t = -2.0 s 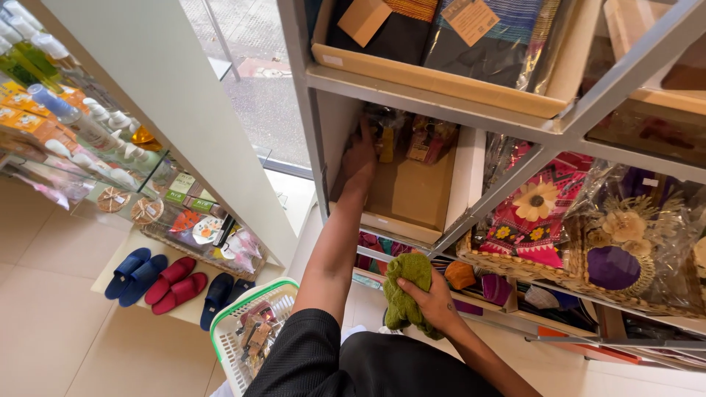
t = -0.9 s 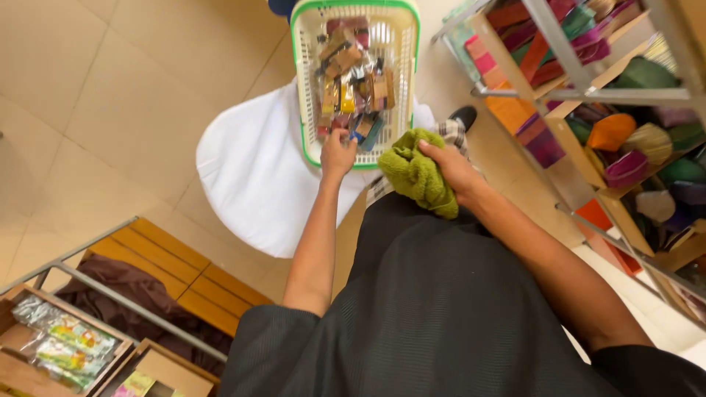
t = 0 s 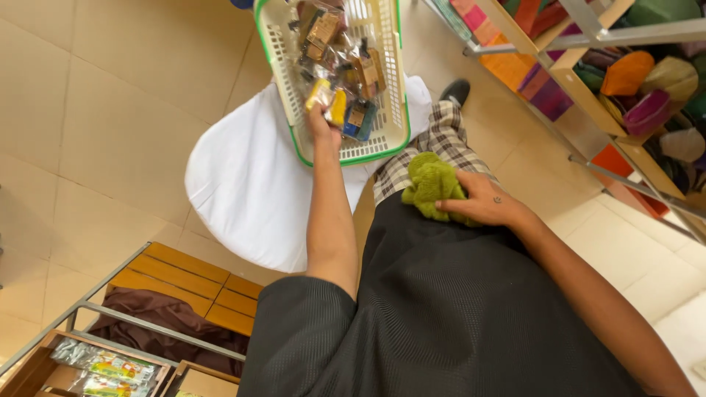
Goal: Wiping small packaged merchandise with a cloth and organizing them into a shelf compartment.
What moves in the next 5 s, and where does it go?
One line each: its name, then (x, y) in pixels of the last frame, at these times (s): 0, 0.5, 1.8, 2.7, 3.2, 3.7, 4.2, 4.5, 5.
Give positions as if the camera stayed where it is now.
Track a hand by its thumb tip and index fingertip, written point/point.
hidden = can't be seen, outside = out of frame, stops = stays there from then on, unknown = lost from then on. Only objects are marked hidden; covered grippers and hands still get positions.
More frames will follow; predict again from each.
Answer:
green cleaning cloth: (435, 187) (399, 116) (487, 88) (473, 93) (547, 102) (642, 136) (585, 115) (571, 119) (601, 108)
yellow keychain packet: (327, 101) hidden (456, 144) (453, 46) (534, 97) (609, 143) outside outside outside
left hand: (323, 102)/(321, 93) (372, 141)/(389, 116) (463, 164)/(458, 103) (409, 45)/outside (505, 112)/(528, 36) (595, 113)/(620, 22) outside outside outside
right hand: (440, 206)/(434, 180) (394, 181)/(387, 130) (481, 98)/(496, 58) (445, 173)/(439, 140) (523, 136)/(558, 76) (640, 125)/(650, 78) (610, 97)/(607, 69) (589, 105)/(588, 76) (625, 89)/(621, 60)

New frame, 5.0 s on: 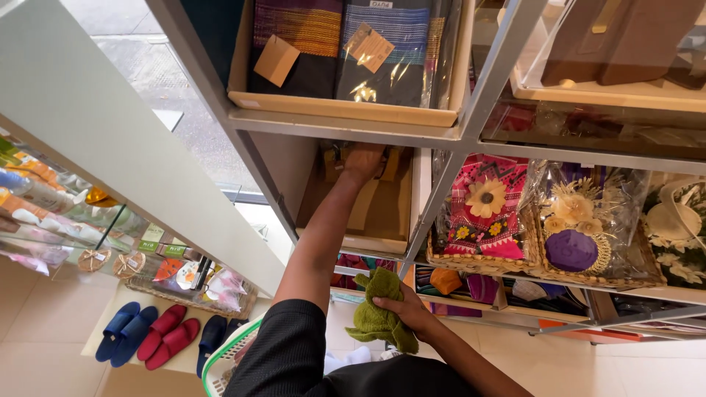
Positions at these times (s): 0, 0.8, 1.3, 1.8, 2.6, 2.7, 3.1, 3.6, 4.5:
green cleaning cloth: (381, 311) (380, 306) (337, 391) outside outside outside outside outside outside
left hand: (379, 150)/(384, 130) (400, 216)/(388, 183) outside/(261, 392) outside outside outside outside outside/(251, 395) outside/(200, 387)
right hand: (376, 298)/(375, 281) (377, 286)/(373, 276) (326, 381)/(322, 376) outside outside/(298, 385) outside/(282, 383) outside outside/(209, 375) outside

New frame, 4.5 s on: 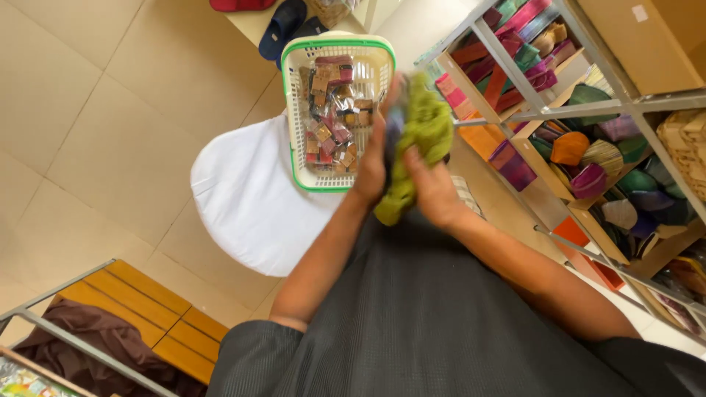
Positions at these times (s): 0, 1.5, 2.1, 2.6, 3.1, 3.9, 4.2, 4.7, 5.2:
green cleaning cloth: (420, 138) (564, 156) (561, 167) (566, 156) (451, 168) (414, 195) (404, 190) (303, 165) (365, 136)
blue keychain packet: (395, 121) (569, 100) outside outside outside stops
maroon keychain packet: (331, 136) (331, 136) (331, 136) (331, 136) (331, 136) (315, 141) (316, 155) (328, 134) (370, 177)
left hand: (382, 126)/(402, 93) (573, 108)/(581, 71) outside outside (444, 145)/(437, 135) (319, 153)/(319, 155) (316, 158)/(315, 160) (319, 178)/(323, 155) (362, 172)/(377, 150)
right hand: (422, 143)/(405, 125) (568, 146)/(589, 123) (586, 154)/(589, 140) (587, 143)/(582, 132) (459, 144)/(443, 138) (427, 185)/(418, 183) (416, 177)/(410, 174) (320, 191)/(296, 171) (368, 131)/(361, 112)

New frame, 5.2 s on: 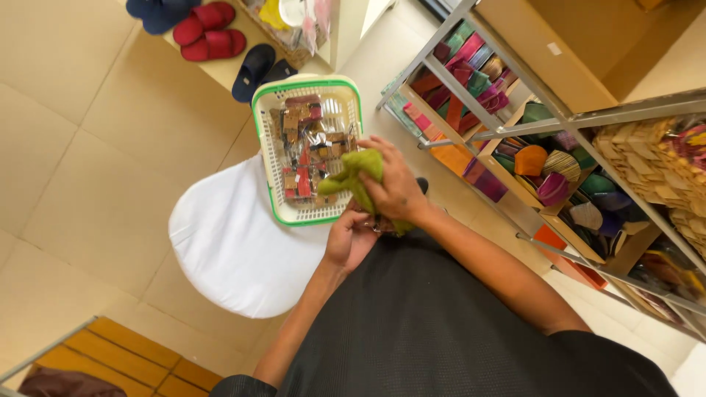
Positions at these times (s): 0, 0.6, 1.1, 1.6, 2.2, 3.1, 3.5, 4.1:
green cleaning cloth: (362, 180) (403, 213) (439, 147) (497, 190) (514, 172) (555, 149) (532, 153) (524, 156)
maroon keychain packet: (373, 221) (414, 170) (409, 108) (459, 170) (488, 141) (618, 39) (624, 17) (649, 10)
left hand: (363, 212)/(374, 187) (406, 177)/(392, 140) (393, 146)/(417, 128) (441, 181)/(462, 153) (503, 176)/(497, 116) (618, 45)/(632, 15) (617, 16)/outside outside
right hand: (364, 174)/(355, 156) (452, 147)/(413, 140) (420, 192)/(435, 133) (563, 147)/(530, 133) (500, 173)/(514, 154) (586, 117)/(571, 109) (549, 125)/(532, 120) (533, 129)/(520, 122)

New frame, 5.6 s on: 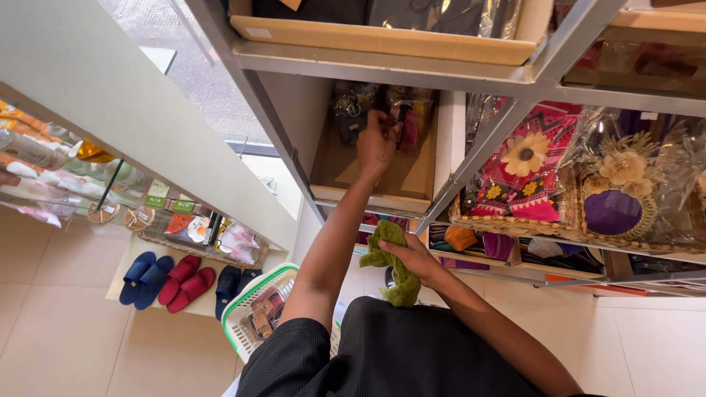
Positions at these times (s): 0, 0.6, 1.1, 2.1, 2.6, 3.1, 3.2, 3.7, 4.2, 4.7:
green cleaning cloth: (393, 262) (359, 265) (334, 369) (357, 368) (328, 372) outside outside (264, 369) (239, 341) (242, 331)
red keychain packet: (271, 374) (271, 374) (271, 374) (275, 338) (256, 365) (249, 362) (247, 361) (234, 355) (268, 378) (201, 379)
left hand: (396, 127)/(383, 117) (382, 290)/(375, 276) (306, 345)/(303, 343) (280, 343)/(285, 341) (260, 367)/(260, 366) outside/(245, 387) (268, 388)/(256, 373) (279, 365)/(264, 338) (294, 353)/(294, 338) (246, 374)/(242, 355)
right hand: (382, 244)/(377, 240) (389, 249)/(362, 258) (338, 388)/(331, 359) (355, 382)/(355, 354) (326, 377)/(320, 358) outside/(214, 390) (252, 396)/(230, 381) (291, 378)/(257, 345) (251, 368)/(226, 331) (253, 347)/(237, 306)

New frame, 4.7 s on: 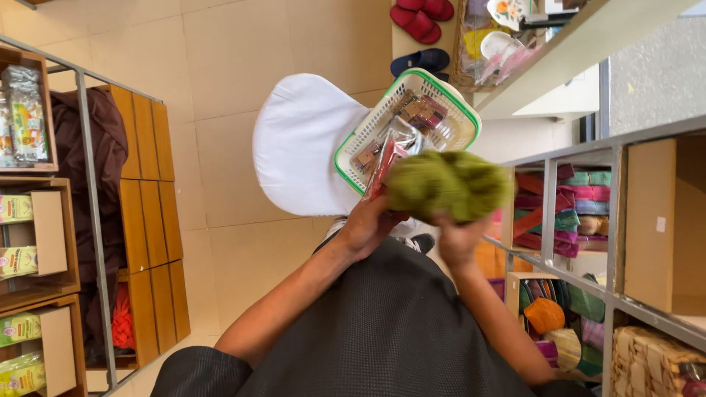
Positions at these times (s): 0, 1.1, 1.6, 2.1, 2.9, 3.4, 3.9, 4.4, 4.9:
green cleaning cloth: (447, 187) (400, 203) (392, 206) (404, 162) (408, 226) (532, 287) outside outside (557, 388)
red keychain packet: (392, 157) (389, 156) (415, 152) (372, 219) (415, 184) (514, 261) (681, 355) outside outside
left hand: (395, 197)/(408, 184) (353, 153)/(399, 139) (367, 155)/(412, 132) (368, 193)/(385, 174) (396, 178)/(420, 184) (488, 267)/(516, 245) (646, 317)/(651, 304) outside outside
right hand: (435, 208)/(472, 172) (399, 215)/(414, 172) (389, 236)/(430, 177) (380, 181)/(398, 148) (394, 246)/(408, 208) (500, 292)/(538, 279) (572, 395)/outside (556, 396)/(591, 393) (541, 380)/(570, 372)

